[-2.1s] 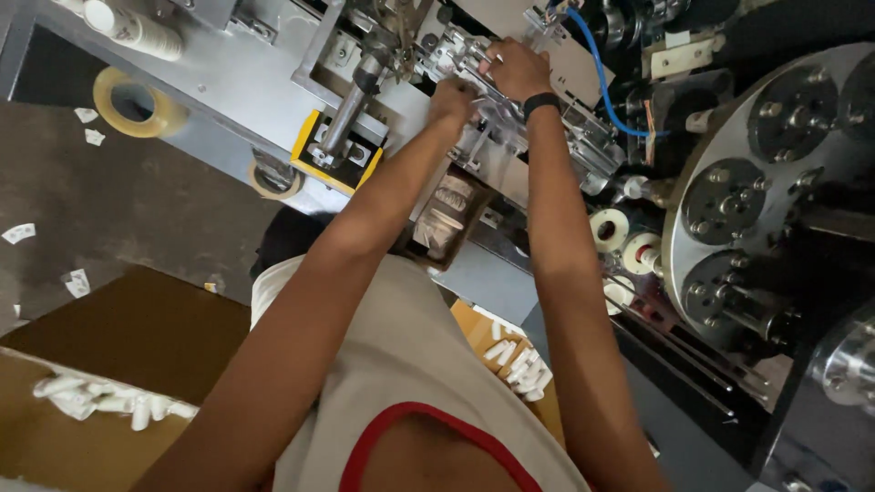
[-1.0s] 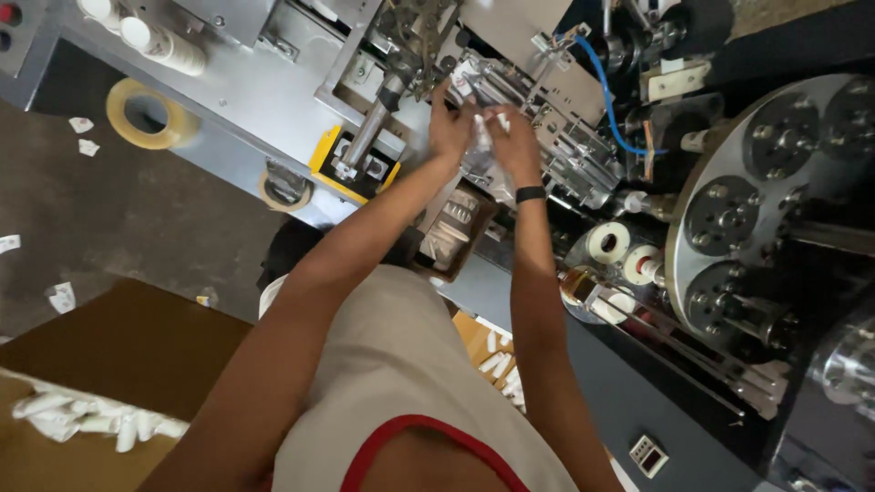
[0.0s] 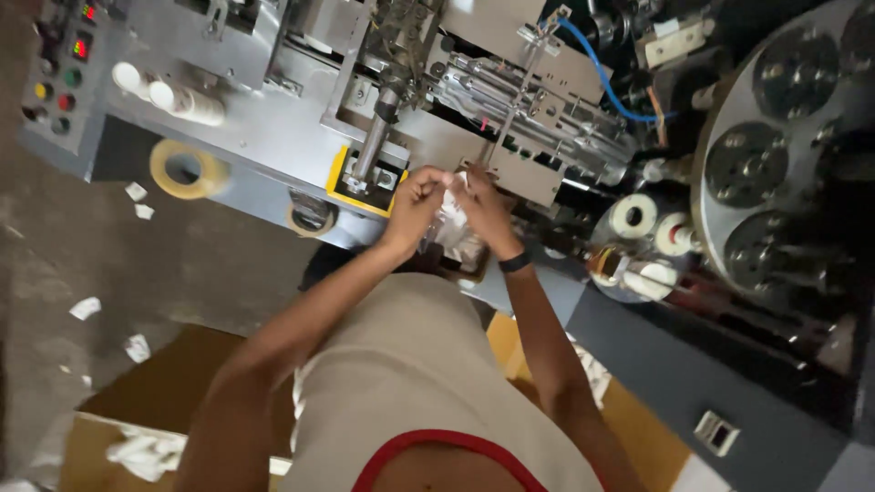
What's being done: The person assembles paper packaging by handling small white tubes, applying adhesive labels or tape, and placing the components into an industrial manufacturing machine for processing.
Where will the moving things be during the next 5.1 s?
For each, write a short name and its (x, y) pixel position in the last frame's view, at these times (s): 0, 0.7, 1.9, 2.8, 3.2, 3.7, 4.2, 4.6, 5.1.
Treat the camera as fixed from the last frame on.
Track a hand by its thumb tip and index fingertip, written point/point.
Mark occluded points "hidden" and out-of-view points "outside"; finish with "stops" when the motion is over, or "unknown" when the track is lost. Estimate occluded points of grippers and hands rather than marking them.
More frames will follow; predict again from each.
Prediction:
crumpled white paper: (455, 202) (474, 186) hidden hidden hidden hidden hidden hidden hidden
stack of white paper cups: hidden hidden hidden hidden hidden hidden (700, 339) (691, 301) (750, 325)
clear plastic sleeve: (435, 235) (371, 248) hidden hidden hidden hidden (450, 296) (395, 342) (507, 327)
left hand: (447, 186)/(450, 184) (368, 224)/(362, 229) (468, 192)/(461, 163) (494, 221)/(472, 216) unknown
right hand: (455, 178)/(454, 179) (459, 201)/(443, 178) (501, 200)/(510, 185) (587, 408)/(587, 394) outside outside (690, 369)/(723, 382) (671, 312)/(695, 298) (713, 348)/(745, 333)

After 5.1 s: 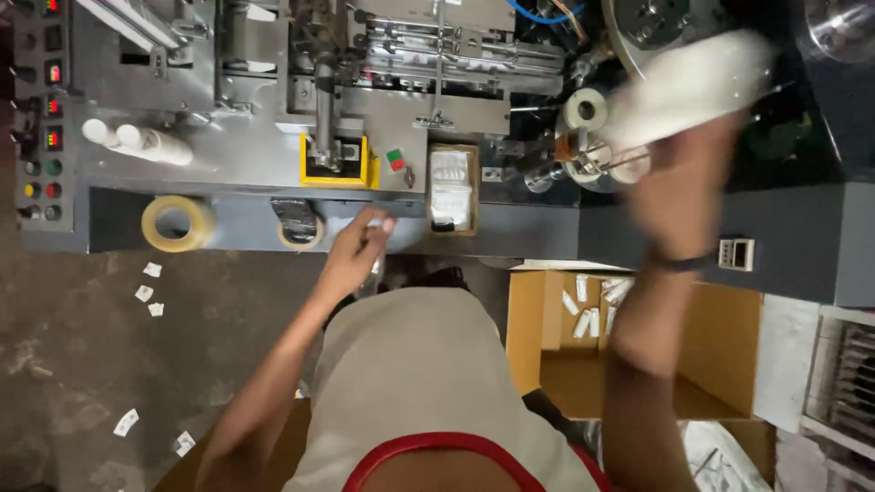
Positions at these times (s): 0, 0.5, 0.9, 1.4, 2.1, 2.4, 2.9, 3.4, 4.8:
stack of white paper cups: (155, 145) (155, 145) (155, 145) (155, 145) (155, 145) (155, 145) (155, 145) (155, 145) (205, 210)
stack of white paper cups: (686, 90) (426, 244) (402, 245) (348, 247) (279, 179) (249, 161) (265, 119) stops
clear plastic sleeve: (379, 235) (395, 280) (380, 283) (323, 294) (144, 309) (113, 284) (84, 228) (89, 185) (178, 183)
left hand: (388, 227)/(388, 224) (399, 217)/(429, 243) (377, 223)/(410, 228) (300, 244)/(344, 266) (156, 313)/(161, 308) (115, 289)/(112, 286) (86, 235)/(85, 225) (77, 181)/(68, 178) (187, 180)/(201, 155)
right hand: (638, 138)/(669, 87) (419, 264)/(417, 224) (394, 263)/(389, 225) (336, 266)/(326, 232) (209, 193)/(222, 165) (191, 176)/(201, 147) (65, 246)/(74, 215) (115, 193)/(106, 173) (162, 170)/(158, 156)

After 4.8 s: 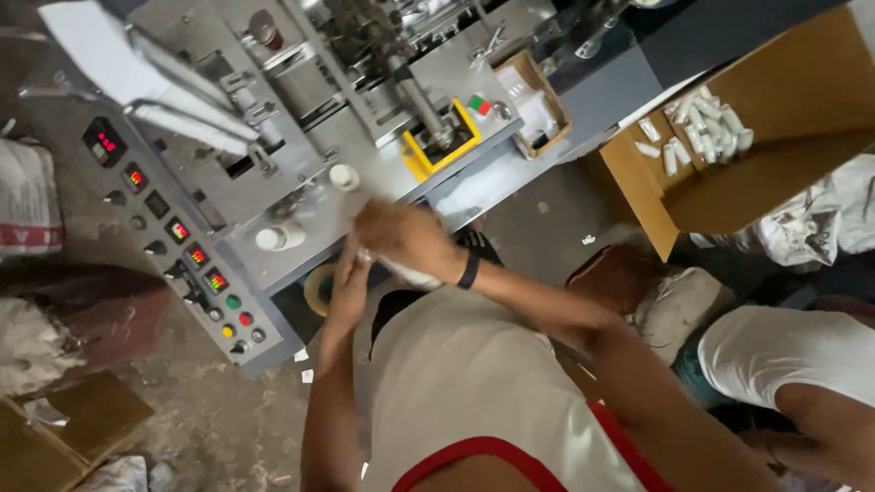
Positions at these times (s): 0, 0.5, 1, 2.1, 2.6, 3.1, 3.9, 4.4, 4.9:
stack of white paper cups: (280, 238) (280, 238) (280, 238) (280, 238) (294, 280) (328, 235) (362, 210) stops
stack of white paper cups: (403, 264) (562, 174) hidden hidden hidden hidden hidden hidden hidden
stack of white paper cups: (343, 178) (343, 178) (343, 178) (343, 178) (355, 221) (357, 219) (383, 197) stops
short stack of white paper cups: hidden hidden outside (532, 135) (351, 206) (348, 211) hidden hidden hidden
clear plastic sleeve: (372, 256) (559, 166) hidden hidden hidden hidden hidden hidden hidden
left hand: (367, 252)/(359, 227) (549, 166)/(549, 157) (572, 125)/(550, 78) (534, 152)/(534, 131) (325, 297)/(297, 307) (348, 241)/(318, 229) (454, 254)/(442, 252) (465, 246)/(456, 253) (469, 246)/(460, 251)
right hand: (369, 249)/(359, 240) (552, 191)/(541, 147) (665, 147)/(668, 126) (570, 156)/(545, 123) (348, 242)/(337, 215) (367, 230)/(349, 200) outside outside outside

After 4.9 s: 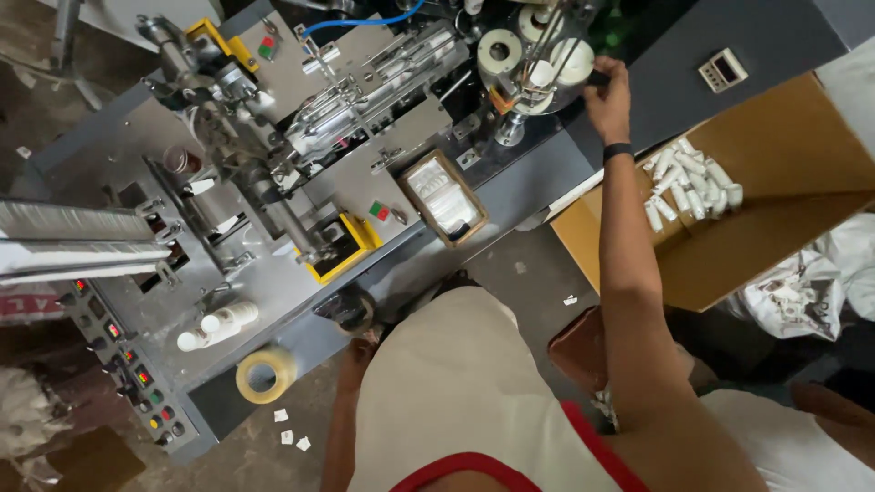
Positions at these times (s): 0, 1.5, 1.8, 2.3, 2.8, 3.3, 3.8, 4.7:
white printed paper cup: hidden hidden (406, 203) (398, 248) (403, 246) (387, 264) (385, 269) (386, 307)
left hand: (373, 340)/(369, 344) (394, 320)/(387, 312) (391, 283)/(375, 265) (372, 271)/(381, 268) (380, 268)/(391, 265) (368, 267)/(380, 261) (363, 273)/(375, 269) (352, 337)/(368, 330)

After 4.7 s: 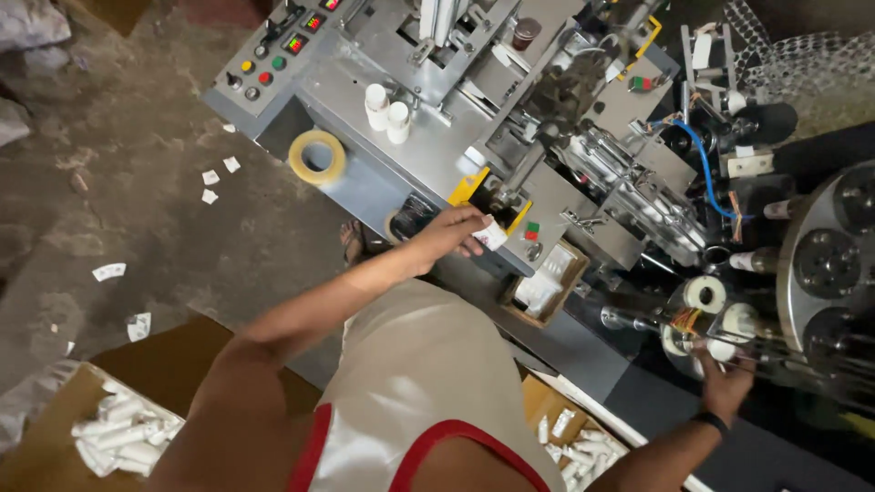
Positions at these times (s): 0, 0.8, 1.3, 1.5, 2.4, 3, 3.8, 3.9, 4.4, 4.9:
white printed paper cup: (489, 234) (373, 169) (340, 139) (373, 149) (471, 227) stops
few nested white paper cups: (720, 350) (391, 109) (376, 64) (378, 74) hidden hidden hidden hidden hidden hidden
clear plastic sleeve: hidden hidden hidden hidden hidden (587, 244) (588, 233) (592, 236) (514, 212) (441, 170)
left hand: (487, 220)/(488, 231) (348, 147)/(357, 159) (310, 108)/(319, 123) (341, 117)/(350, 131) (424, 185)/(423, 189) (488, 218)/(492, 200) (489, 220)/(500, 215) (491, 220)/(504, 212) (515, 212)/(520, 215) (433, 152)/(439, 153)
right hand: (708, 351)/(726, 351) (387, 117)/(395, 68) (364, 82)/(379, 41) (368, 110)/(393, 92) (503, 245)/(518, 239) (579, 258)/(582, 253) (586, 244)/(594, 244) (591, 246)/(600, 246) (491, 238)/(488, 216) (444, 179)/(463, 153)

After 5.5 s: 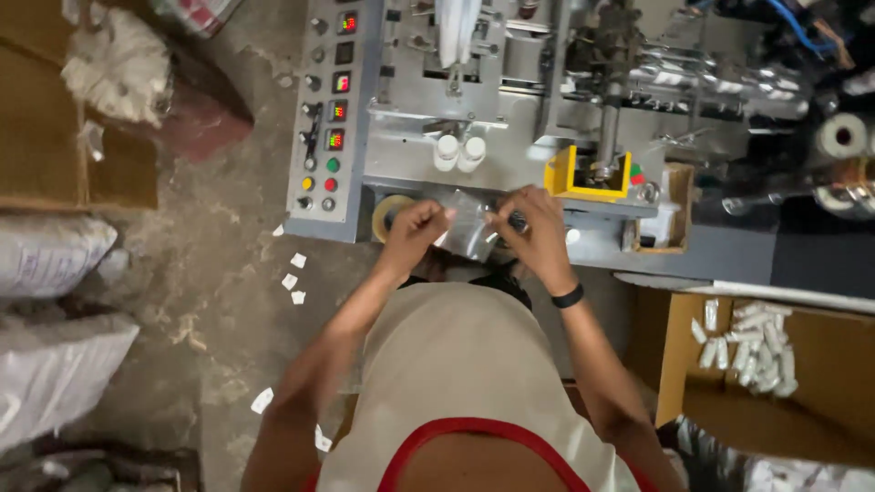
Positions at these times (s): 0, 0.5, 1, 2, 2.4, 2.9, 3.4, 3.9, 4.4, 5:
stack of white paper cups: (472, 154) (472, 154) (472, 154) (472, 154) (472, 154) (472, 154) (461, 173) (511, 204) (689, 276) hidden
clear plastic sleeve: (468, 225) (495, 221) (521, 167) (488, 209) (461, 185) (447, 210) (446, 193) (488, 188) (699, 258) hidden
left hand: (452, 218)/(446, 229) (494, 238)/(487, 223) (438, 175)/(438, 191) (485, 214)/(496, 221) (452, 186)/(448, 180) (450, 228)/(450, 217) (443, 208)/(451, 193) (485, 185)/(500, 180) (682, 243)/(672, 244) (589, 269)/(588, 248)
right hand: (486, 226)/(499, 220) (506, 227)/(516, 217) (594, 174)/(603, 164) (490, 217)/(501, 208) (474, 210)/(475, 215) (471, 230)/(481, 227) (475, 184)/(474, 176) (496, 184)/(498, 174) (696, 270)/(732, 233) outside

